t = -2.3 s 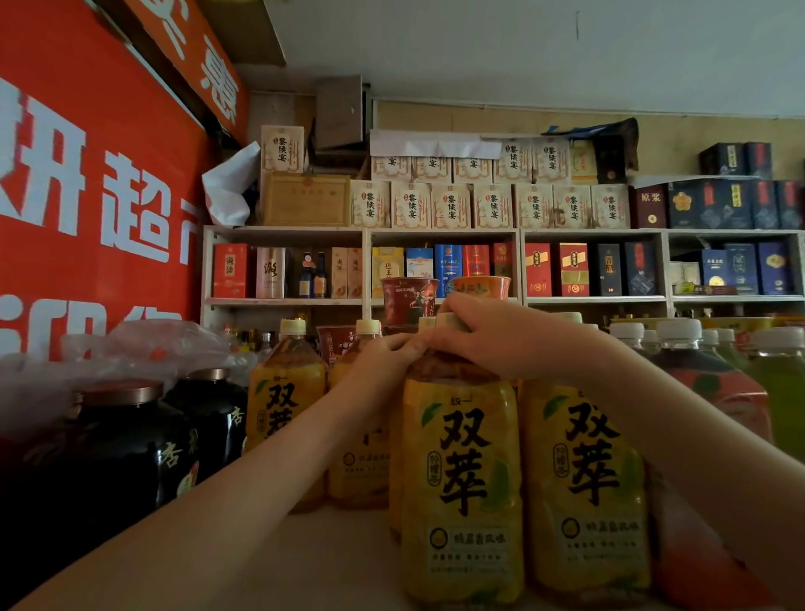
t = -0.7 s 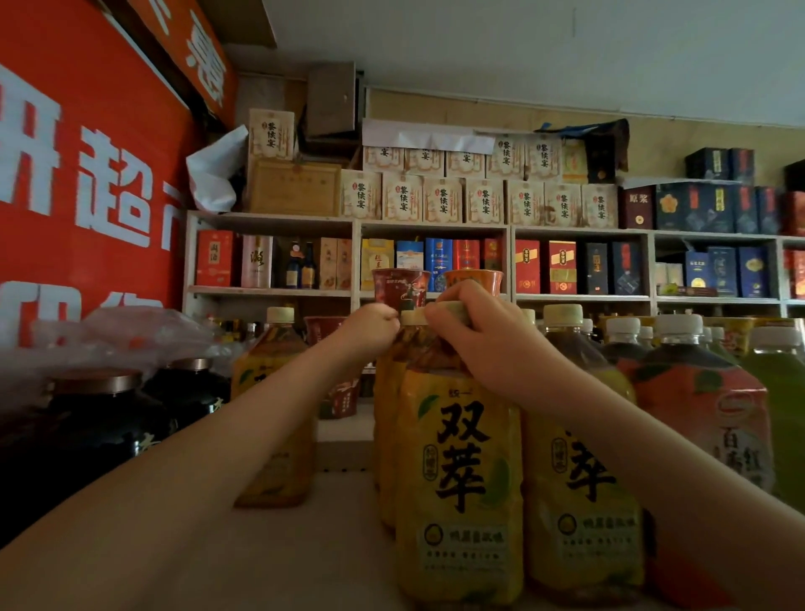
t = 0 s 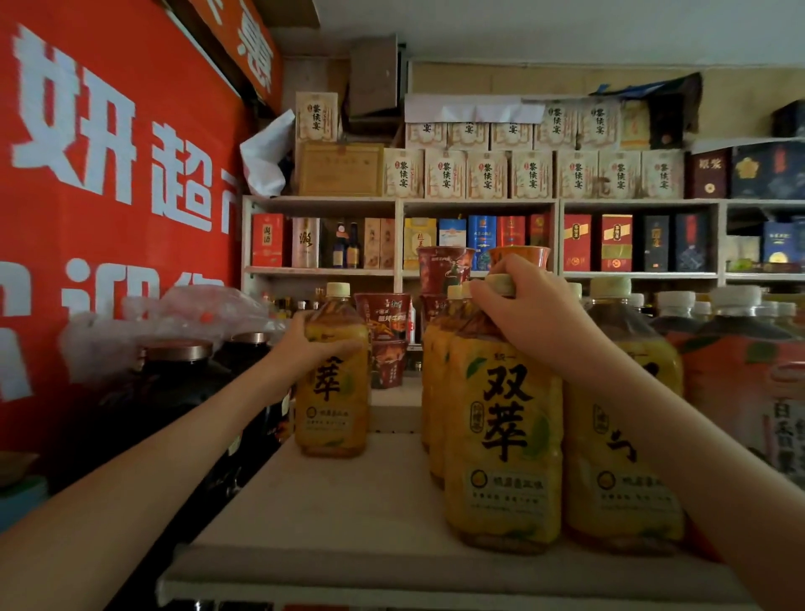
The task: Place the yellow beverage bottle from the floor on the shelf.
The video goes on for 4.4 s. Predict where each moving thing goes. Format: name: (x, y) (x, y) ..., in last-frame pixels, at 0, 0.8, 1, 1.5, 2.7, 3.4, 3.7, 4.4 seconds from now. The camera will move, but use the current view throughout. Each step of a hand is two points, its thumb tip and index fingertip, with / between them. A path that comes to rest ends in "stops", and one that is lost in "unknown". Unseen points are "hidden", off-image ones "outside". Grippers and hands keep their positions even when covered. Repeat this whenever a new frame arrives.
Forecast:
yellow tea bottle: (503, 422) (497, 421) (494, 420) (443, 418) (479, 419) (500, 420) (500, 420) hidden
yellow tea bottle: (332, 378) (376, 420) (373, 419) (321, 419) (344, 424) (392, 437) (392, 437) hidden
left hand: (366, 343)/(326, 316) (389, 373)/(396, 339) (387, 370)/(391, 324) (341, 368)/(349, 337) (380, 360)/(391, 343) (448, 380)/(428, 275) (633, 468)/(639, 369) outside
right hand: (467, 276)/(480, 285) (466, 271)/(477, 285) (460, 273)/(471, 285) (414, 269)/(424, 279) (451, 271)/(456, 274) (461, 316)/(481, 253) (630, 403)/(612, 337) outside

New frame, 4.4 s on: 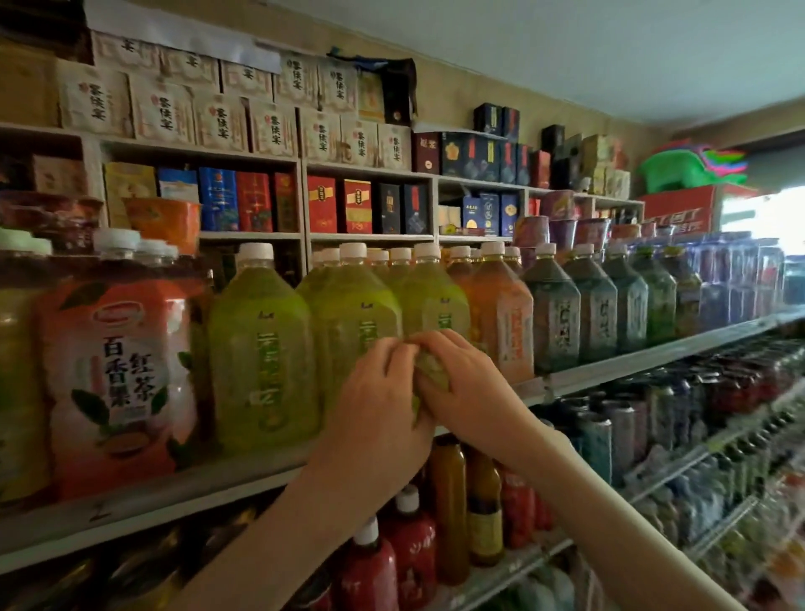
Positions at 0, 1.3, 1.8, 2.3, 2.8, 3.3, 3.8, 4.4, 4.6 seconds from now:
dark green jasmine tea bottle: (553, 315) (571, 308) (557, 314) (551, 317) (581, 309) (548, 317) (549, 317) (599, 307) (599, 307)
left hand: (433, 398)/(423, 341) (567, 305)/(546, 265) (562, 257)/(532, 263) (566, 257)/(532, 266) (593, 260)/(563, 263) (563, 257)/(519, 249) (560, 259)/(522, 252) (607, 297)/(581, 260) (575, 315)/(556, 286)
right hand: (407, 365)/(396, 342) (578, 306)/(579, 281) (571, 275)/(559, 261) (576, 251)/(573, 252) (582, 249)/(579, 257) (577, 249)/(574, 258) (579, 248)/(572, 257) (598, 275)/(598, 248) (574, 296)/(566, 273)

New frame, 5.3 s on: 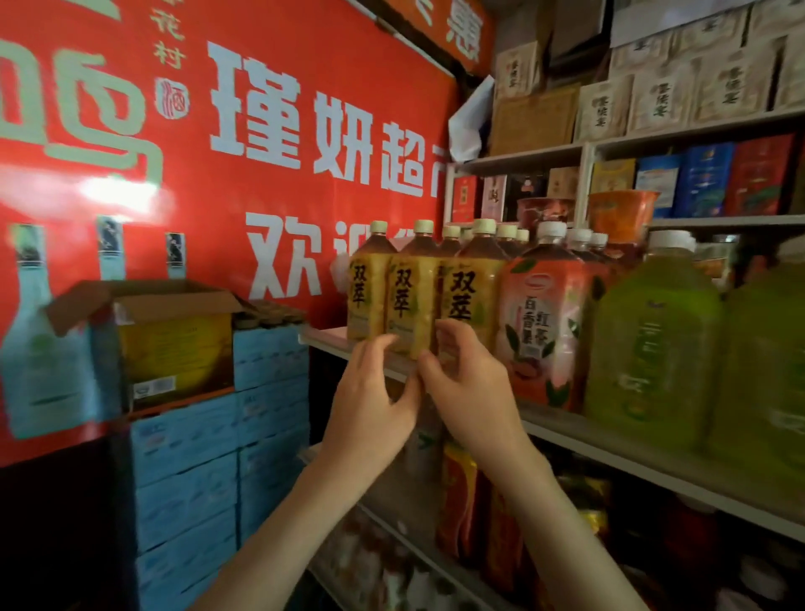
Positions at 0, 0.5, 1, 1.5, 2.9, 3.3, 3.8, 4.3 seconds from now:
yellow tea bottle: (413, 296) (413, 296) (412, 291) (417, 295) (379, 291) (379, 289) (368, 292) (368, 292)
yellow tea bottle: (370, 290) (370, 290) (370, 283) (370, 284) (333, 281) (332, 280) stops
yellow tea bottle: hidden hidden hidden hidden (389, 283) (389, 283) (389, 283) (425, 282)
left hand: (420, 371)/(402, 330) (368, 303)/(346, 280) (382, 308)/(360, 266) (383, 310)/(359, 266) (341, 305)/(333, 266) (340, 303)/(333, 265) (331, 219)/(357, 235) (334, 219)/(350, 239)
right hand: (418, 346)/(433, 310) (385, 306)/(419, 275) (386, 314)/(419, 278) (385, 315)/(443, 292) (343, 317)/(408, 294) (350, 317)/(406, 296) (425, 212)/(433, 219) (444, 233)/(458, 240)

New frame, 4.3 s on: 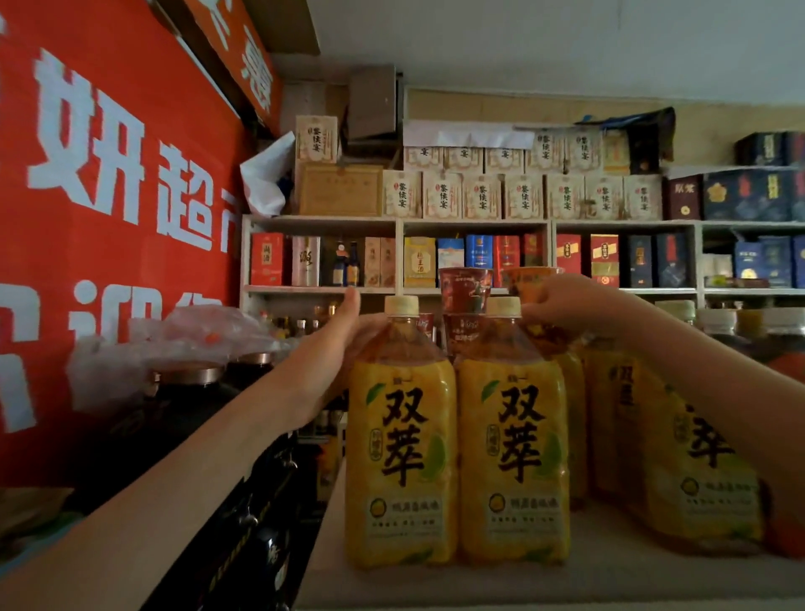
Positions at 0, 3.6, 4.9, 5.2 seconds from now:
yellow tea bottle: (698, 441) (698, 441) (654, 436) (624, 436)
yellow tea bottle: (566, 397) (452, 366) stops
left hand: (357, 291)/(409, 331) (408, 302)/(392, 268) (567, 409)/(491, 344) (570, 401)/(488, 344)
right hand: (515, 314)/(533, 324) (594, 272)/(609, 268) (613, 302)/(626, 328) (582, 299)/(596, 330)

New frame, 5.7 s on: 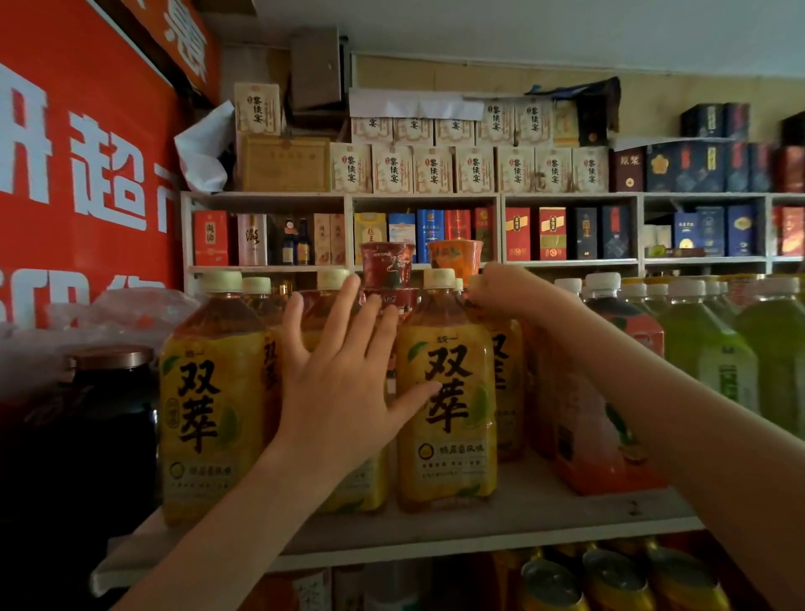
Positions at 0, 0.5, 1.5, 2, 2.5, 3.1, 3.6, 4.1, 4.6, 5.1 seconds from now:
yellow tea bottle: (503, 378) (482, 319) (434, 327) stops
yellow tea bottle: hidden hidden (487, 316) (415, 319) (440, 328) (483, 343) (483, 343) (483, 343) (483, 343) hidden
pink passion fruit tea bottle: (610, 393) (610, 393) (610, 393) (610, 393) (610, 393) (618, 388) (616, 392) (616, 392) (608, 389) (568, 393)
pink passion fruit tea bottle: (551, 378) (551, 378) (551, 378) (551, 378) (551, 378) hidden hidden hidden (605, 325) (577, 350)
left hand: (436, 378)/(382, 322) (414, 304)/(395, 249) (369, 279)/(394, 274) (371, 276)/(387, 269) (460, 306)/(467, 270) (670, 376)/(574, 358) (601, 289)/(594, 306) (615, 313)/(609, 293) (651, 364)/(590, 335) (603, 367)/(565, 333)
right hand: (467, 295)/(469, 293) (439, 286)/(444, 294) (441, 278)/(443, 284) (409, 286)/(427, 295) (539, 231)/(530, 242) (637, 369)/(639, 306) (577, 259)/(577, 284) (549, 265)/(554, 296) (571, 293)/(565, 301) (527, 296)/(534, 305)

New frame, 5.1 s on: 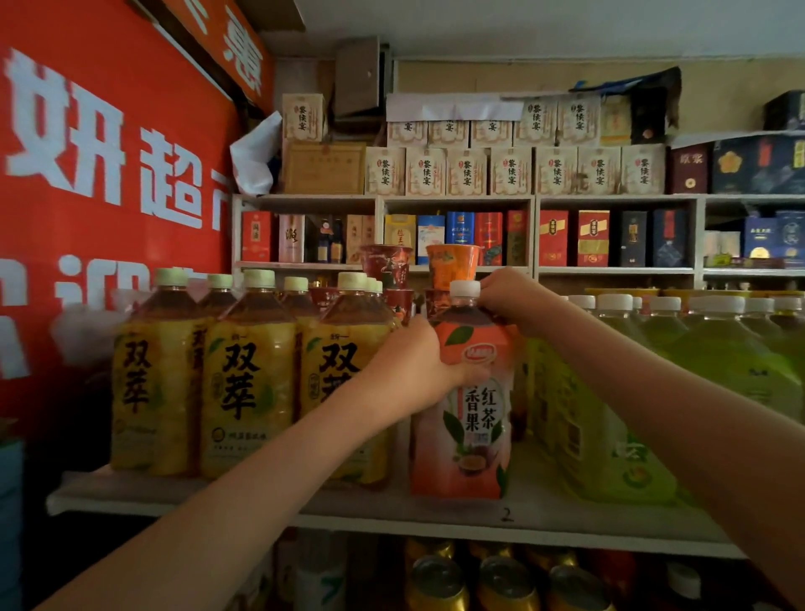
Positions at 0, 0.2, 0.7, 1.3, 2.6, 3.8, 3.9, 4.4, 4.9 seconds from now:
pink passion fruit tea bottle: (463, 397) (457, 395) (434, 397) stops
pink passion fruit tea bottle: (513, 359) (508, 358) (470, 323) (463, 324) hidden (466, 316) stops
pink passion fruit tea bottle: (497, 379) (497, 379) (497, 379) (497, 379) (480, 330) hidden hidden (498, 355) (498, 355)
light green tea bottle: (619, 409) (619, 409) (619, 409) (619, 409) (619, 409) (613, 405) (612, 404) (605, 403) (602, 406)
left hand: (491, 374)/(469, 339) (477, 342)/(448, 248) (437, 286)/(433, 286) (435, 287)/(427, 266) (454, 382)/(447, 277) (648, 428)/(567, 348) (659, 408)/(569, 343) (576, 305)/(608, 329) (635, 300)/(613, 314)
right hand: (460, 302)/(469, 311) (452, 305)/(456, 309) (427, 300)/(443, 314) (432, 300)/(441, 313) (439, 294)/(447, 301) (620, 341)/(639, 308) (610, 319)/(625, 292) (570, 302)/(580, 319) (688, 280)/(711, 243)

